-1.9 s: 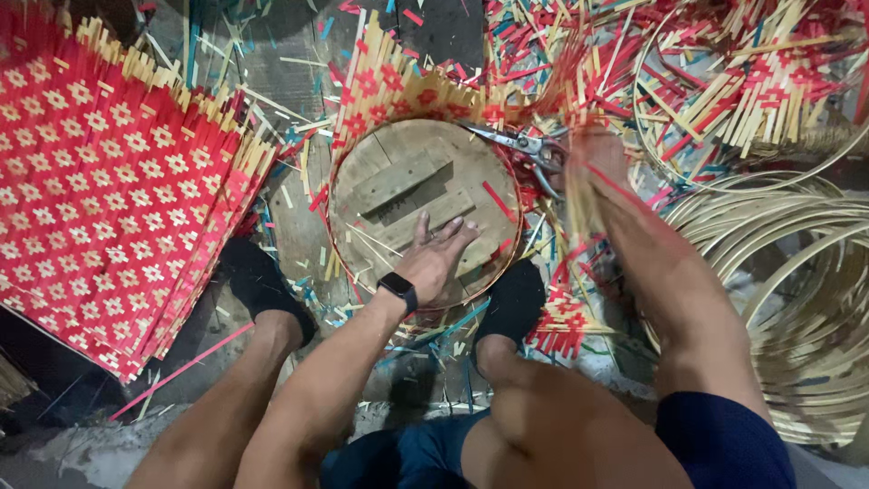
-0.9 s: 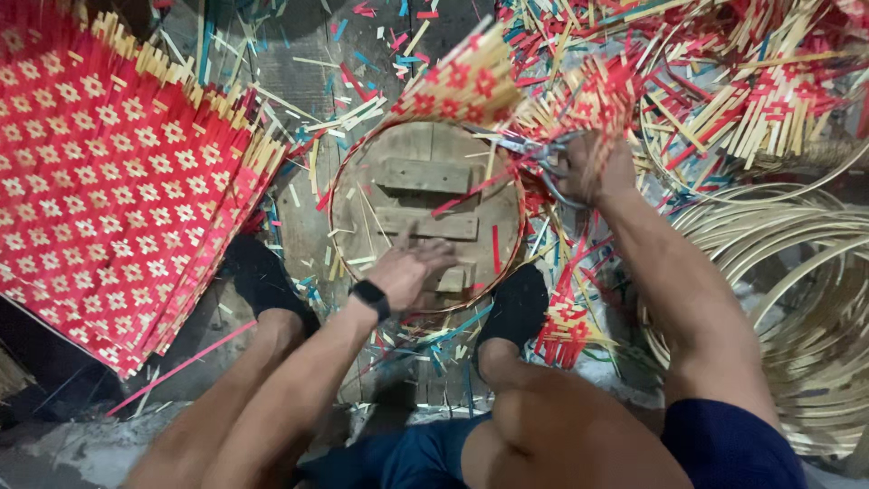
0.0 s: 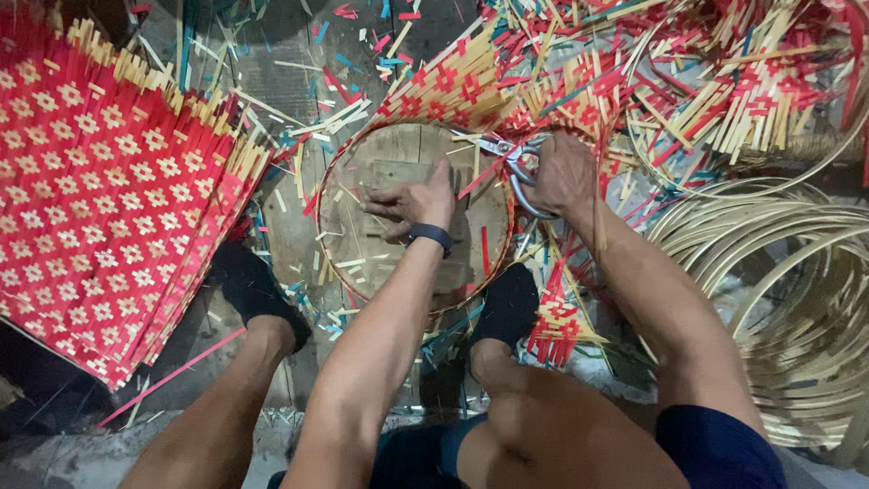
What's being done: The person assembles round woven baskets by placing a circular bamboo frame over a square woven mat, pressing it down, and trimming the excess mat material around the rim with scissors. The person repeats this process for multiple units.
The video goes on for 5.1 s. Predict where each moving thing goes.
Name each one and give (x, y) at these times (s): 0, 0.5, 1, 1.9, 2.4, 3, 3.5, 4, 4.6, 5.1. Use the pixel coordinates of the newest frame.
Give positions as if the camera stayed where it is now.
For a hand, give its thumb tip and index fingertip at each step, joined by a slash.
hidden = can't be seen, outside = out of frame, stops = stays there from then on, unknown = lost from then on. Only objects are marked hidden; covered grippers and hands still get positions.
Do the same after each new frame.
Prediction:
metal scissors: (513, 153) (557, 181) (577, 219) (559, 202) (548, 203) (540, 236) (508, 181) (503, 173) (513, 163) (495, 140)
round red woven basket tray: (415, 217) (424, 219) (426, 228) (422, 213) (409, 214) (403, 216) stops
bunch of red woven offcuts: (570, 92) (570, 92) (570, 92) (570, 92) (570, 92) (570, 92) (570, 92) (570, 92) (570, 92) (545, 104)
left hand: (447, 159)/(368, 197) (434, 173)/(365, 176) (436, 152)/(425, 128) (421, 146)/(362, 110) (458, 261)/(395, 221) (444, 162)/(361, 191) (463, 182)/(372, 179) (465, 186)/(373, 178) (477, 208)/(388, 166) (478, 236)/(411, 172)
right hand: (517, 175)/(544, 155) (549, 202)/(579, 201) (497, 211)/(510, 192) (546, 205)/(555, 192) (558, 228)/(585, 211) (538, 257)/(559, 247) (518, 207)/(543, 192) (522, 186)/(541, 169) (509, 169)/(518, 157) (496, 150)/(505, 137)

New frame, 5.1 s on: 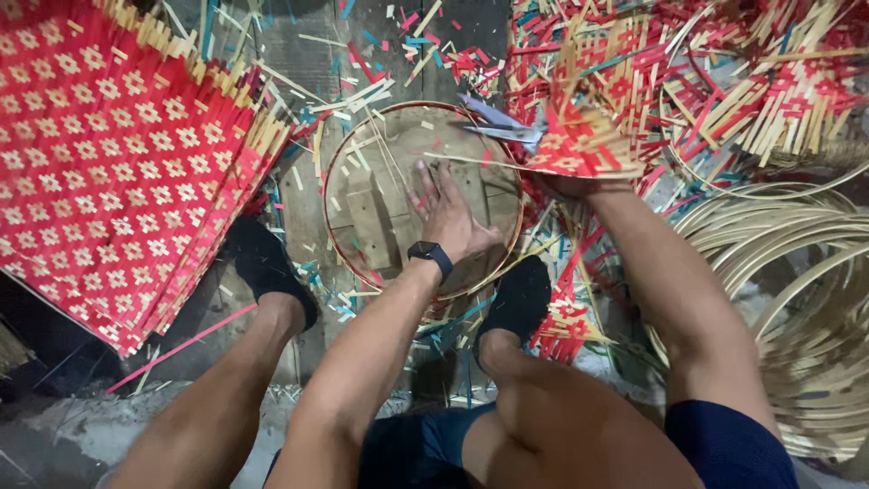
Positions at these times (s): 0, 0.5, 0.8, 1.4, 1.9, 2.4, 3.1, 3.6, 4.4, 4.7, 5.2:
metal scissors: (527, 136) (510, 125) (592, 75) (721, 25) (586, 175) (572, 166) stops
round red woven basket tray: (424, 202) (424, 201) (426, 204) (427, 204) (428, 207) (437, 207) (428, 207) (419, 191) (418, 151) (415, 166) (413, 124)
round wooden mold: (424, 204) (424, 203) (426, 205) (426, 205) (428, 208) (436, 210) (426, 210) (421, 193) (420, 149) (417, 163) (447, 163)
bunch of red woven offcuts: (587, 102) (572, 98) (543, 47) outside outside stops
left hand: (501, 233)/(438, 162) (488, 252)/(449, 170) (493, 254)/(455, 168) (491, 255)/(456, 167) (475, 199)/(454, 145) (488, 124)/(476, 119) (357, 147)/(347, 143) (335, 179)/(326, 184) (384, 240)/(387, 244) (352, 219)/(355, 222) (340, 205)/(301, 151)
right hand: (527, 146)/(537, 133) (515, 139)/(532, 125) (582, 105)/(618, 106) (695, 57)/(754, 65) (591, 194)/(607, 191) (523, 206)/(532, 212) (575, 199)/(574, 196) (499, 239)/(503, 231) (503, 210)/(508, 211) (477, 212)/(496, 184) (470, 199)/(466, 174)

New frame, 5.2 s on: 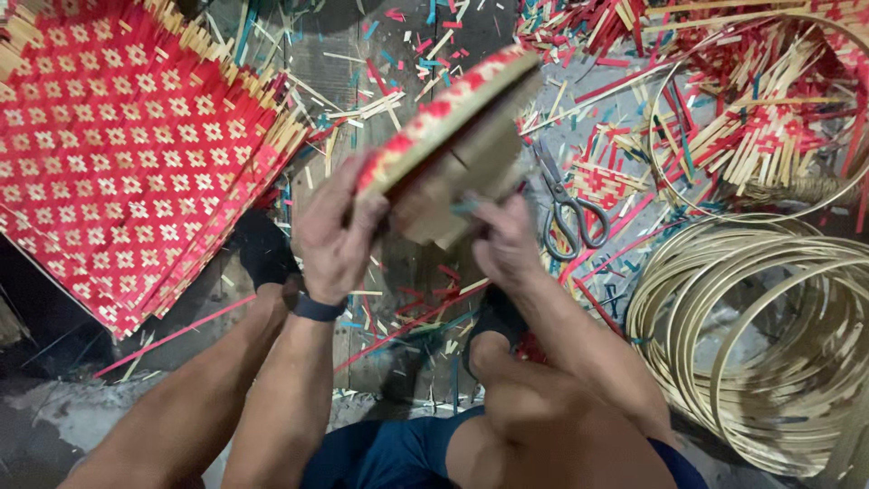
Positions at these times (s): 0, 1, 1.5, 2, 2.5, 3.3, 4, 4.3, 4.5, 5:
round red woven basket tray: (445, 125) (419, 174) (429, 155) (450, 12) outside outside outside stops
round wooden mold: (459, 174) hidden hidden (433, 174) stops
square red woven mat: (129, 156) (129, 156) (129, 156) (129, 156) (129, 156) (129, 156) (89, 119) (106, 142) (81, 149) (39, 115)
left hand: (376, 183)/(348, 136) (325, 91)/(327, 110) (467, 285)/(480, 248) (360, 144)/(384, 128) outside outside (237, 180)/(173, 118) (202, 197)/(190, 189) (155, 182)/(152, 177) (69, 153)/(72, 141)
right hand: (477, 205)/(475, 185) (530, 253)/(522, 252) (501, 273)/(511, 269) (501, 261)/(506, 254) (503, 259)/(507, 255) (505, 259)/(509, 254) (503, 251)/(508, 249) (504, 258)/(509, 257) (503, 262)/(508, 260) (501, 256)/(504, 252)

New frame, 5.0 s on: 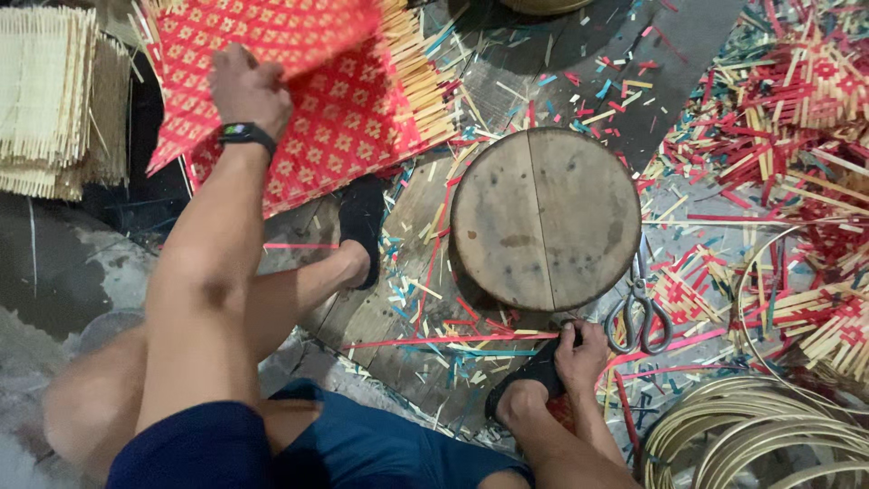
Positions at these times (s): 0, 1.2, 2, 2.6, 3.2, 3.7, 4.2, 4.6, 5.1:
square red woven mat: (258, 41) (578, 215) (572, 190) (584, 199) (580, 192) (592, 204) stops
bamboo hoop: hidden hidden hidden outside outside outside (770, 220) (779, 159) (658, 349)
left hand: (274, 80)/(282, 72) (508, 215)/(478, 164) (521, 297)/(568, 248) (514, 311)/(572, 260) (516, 310)/(572, 259) (646, 227)/(647, 185) (590, 105)/(607, 131) (588, 198)/(623, 188) (657, 183)/(611, 264)
right hand: (568, 326)/(572, 325) (660, 302)/(686, 301) (610, 282)/(670, 276) outside outside outside outside outside (609, 245)/(666, 241)

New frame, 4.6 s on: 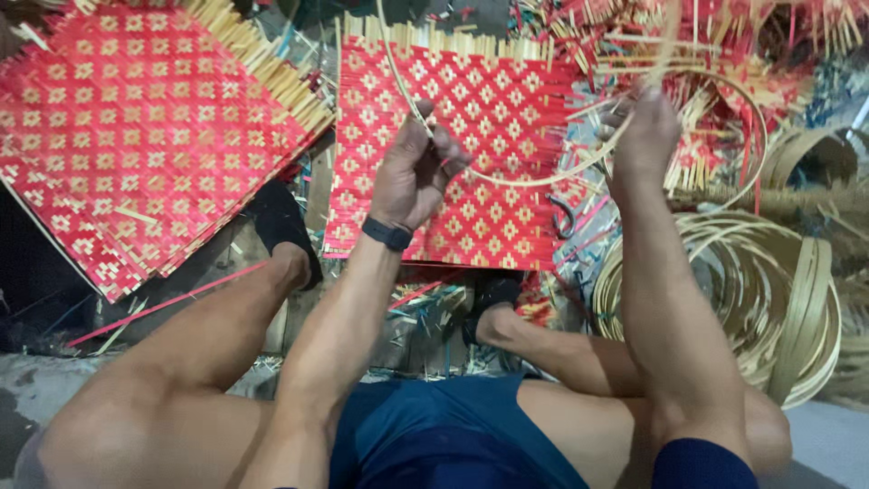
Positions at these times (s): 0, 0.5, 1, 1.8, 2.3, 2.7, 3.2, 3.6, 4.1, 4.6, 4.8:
bamboo hoop: (527, 41) (510, 215) (499, 210) (489, 159) (469, 170) (430, 138) (422, 160) (429, 157) (428, 164) (426, 162) (436, 159)
left hand: (411, 122)/(436, 105) (448, 81)/(452, 169) (437, 83)/(468, 148) (353, 70)/(350, 108) (341, 130)/(358, 154) (334, 146)/(324, 134) (332, 157)/(325, 153) (347, 163)/(338, 157) (342, 172)/(336, 167) (337, 173)/(329, 167) (394, 116)/(390, 97)
right hand: (662, 81)/(659, 66) (443, 153)/(479, 129) (452, 143)/(474, 127) (637, 87)/(619, 121) (582, 125)/(579, 151) (519, 164)/(521, 157) (509, 170)/(510, 163) (518, 174)/(520, 172) (513, 180)/(514, 178) (509, 181)/(518, 169) (411, 256)/(417, 205)

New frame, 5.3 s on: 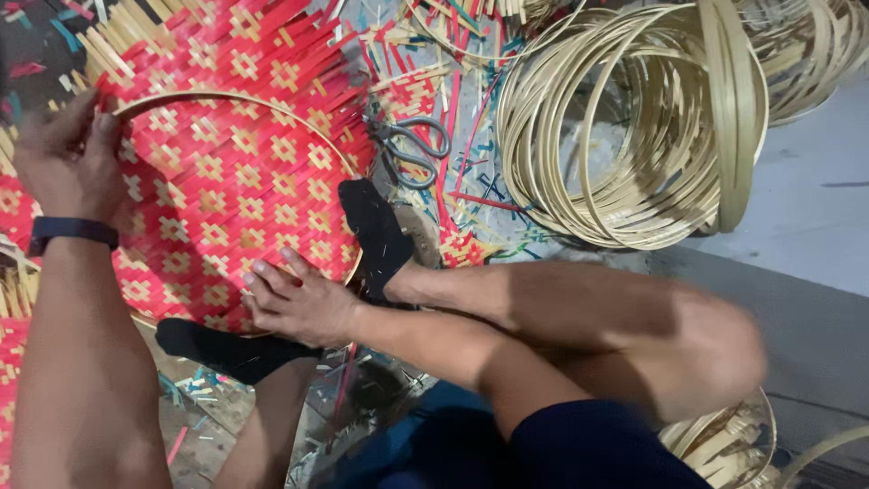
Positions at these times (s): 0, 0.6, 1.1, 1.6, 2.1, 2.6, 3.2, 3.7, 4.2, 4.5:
square red woven mat: (228, 204) (248, 226) (257, 224) (262, 218) (265, 230) (256, 228) (274, 222) (228, 154) (235, 209) (189, 185)
bamboo hoop: (228, 213) (258, 223) (266, 222) (267, 217) (270, 229) (263, 224) (278, 223) (230, 157) (237, 215) (190, 188)
left hand: (104, 130)/(92, 106) (124, 118)/(127, 113) (151, 101)/(157, 133) (160, 94)/(156, 128) (83, 131)/(37, 111) (57, 238)/(103, 239) (89, 187)/(130, 211) (92, 257)/(108, 255) (92, 267)/(138, 261) outside/(26, 245)
right hand: (280, 319)/(255, 296) (167, 110)/(151, 98) (248, 103)/(242, 99) (294, 100)/(309, 113) (71, 140)/(124, 143) (37, 198)/(123, 173) (78, 174)/(133, 161) (441, 58)/(467, 43) (328, 182)/(340, 164) (321, 139)/(345, 135)

